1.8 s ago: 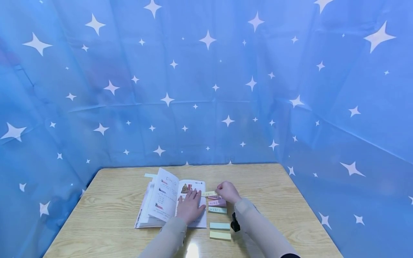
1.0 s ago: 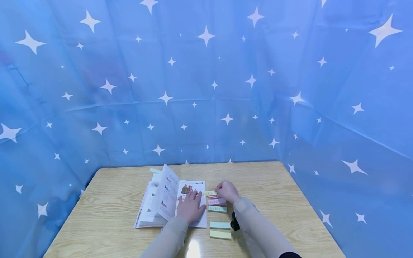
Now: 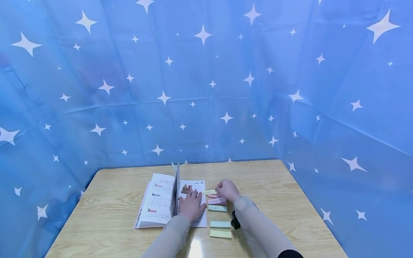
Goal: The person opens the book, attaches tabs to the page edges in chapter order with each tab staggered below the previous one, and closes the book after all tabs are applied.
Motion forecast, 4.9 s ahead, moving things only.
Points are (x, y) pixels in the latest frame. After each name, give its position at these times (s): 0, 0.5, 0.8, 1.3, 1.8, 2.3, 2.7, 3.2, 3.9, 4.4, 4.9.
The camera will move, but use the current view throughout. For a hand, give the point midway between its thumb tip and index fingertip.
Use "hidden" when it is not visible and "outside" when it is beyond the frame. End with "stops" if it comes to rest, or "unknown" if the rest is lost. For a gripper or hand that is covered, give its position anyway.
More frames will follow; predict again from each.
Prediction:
left hand: (209, 199) (209, 199) (206, 198) (204, 198) (205, 198) (207, 196) (207, 199) (208, 198) (209, 203) (200, 213) (197, 221)
right hand: (223, 191) (223, 192) (222, 191) (214, 204) (206, 227) (205, 234) stops

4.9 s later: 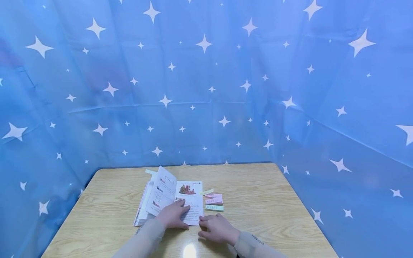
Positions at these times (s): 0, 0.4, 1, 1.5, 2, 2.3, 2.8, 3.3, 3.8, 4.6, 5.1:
yellow sticky tab: (208, 191) (208, 191) (207, 185) (192, 179) (184, 168) (168, 169) (149, 175) (142, 183) (141, 193) stops
left hand: (195, 218) (195, 218) (193, 206) (196, 202) (185, 201) (179, 203) (174, 207) (177, 206) (174, 199) (170, 198) (171, 200)
right hand: (203, 231) (207, 222) (212, 219) (210, 220) (210, 221) (209, 222) (202, 226) (197, 227) (196, 227) (189, 224) (182, 221)

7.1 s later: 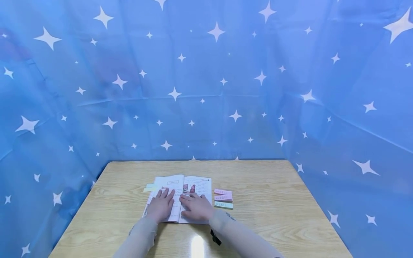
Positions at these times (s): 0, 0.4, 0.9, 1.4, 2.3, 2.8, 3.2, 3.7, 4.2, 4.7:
right hand: (184, 206) (184, 203) (184, 195) (184, 187) (184, 191) (180, 208) (179, 221) (178, 229) (202, 203) (229, 199)

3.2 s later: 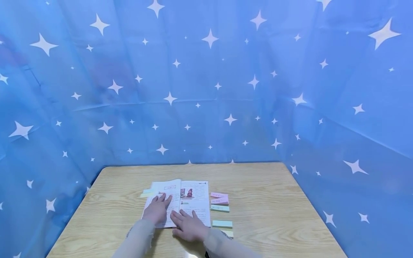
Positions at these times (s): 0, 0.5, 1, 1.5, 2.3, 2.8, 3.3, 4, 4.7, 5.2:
pink sticky note pad: (219, 201) (219, 201) (219, 201) (219, 201) (218, 201) (217, 201) (219, 200) (219, 194) (210, 190) (201, 191)
right hand: (175, 224) (174, 232) (198, 205) (224, 201) (226, 202) (226, 202) (226, 201) (226, 196) (217, 192) (211, 192)

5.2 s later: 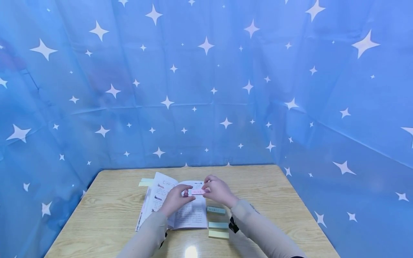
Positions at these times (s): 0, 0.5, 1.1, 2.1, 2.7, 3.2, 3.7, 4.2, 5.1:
pink sticky note pad: (197, 192) (197, 192) (197, 191) (197, 193) (197, 194) (207, 199) (214, 217) (218, 234) (219, 243)
pink sticky tab: hidden hidden (198, 191) (199, 189) (206, 187) (210, 188) (211, 189) (212, 189) (212, 195)
left hand: (199, 193) (199, 194) (198, 194) (198, 193) (197, 195) (207, 201) (213, 218) (215, 234) (213, 233)
right hand: (208, 193) (206, 194) (209, 191) (210, 188) (220, 186) (223, 187) (226, 188) (226, 188) (224, 194)

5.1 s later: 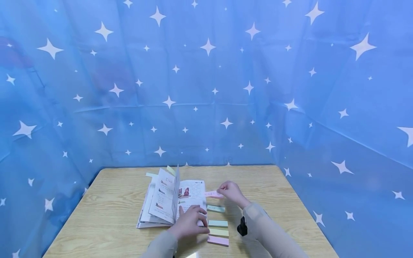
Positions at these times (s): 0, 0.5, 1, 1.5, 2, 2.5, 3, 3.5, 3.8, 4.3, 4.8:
left hand: (213, 231) (202, 205) (197, 199) (196, 198) (197, 200) (198, 203) (199, 205) (201, 204) (204, 203) stops
right hand: (224, 193) (221, 188) (220, 186) (221, 187) (220, 190) (220, 195) (221, 197) stops

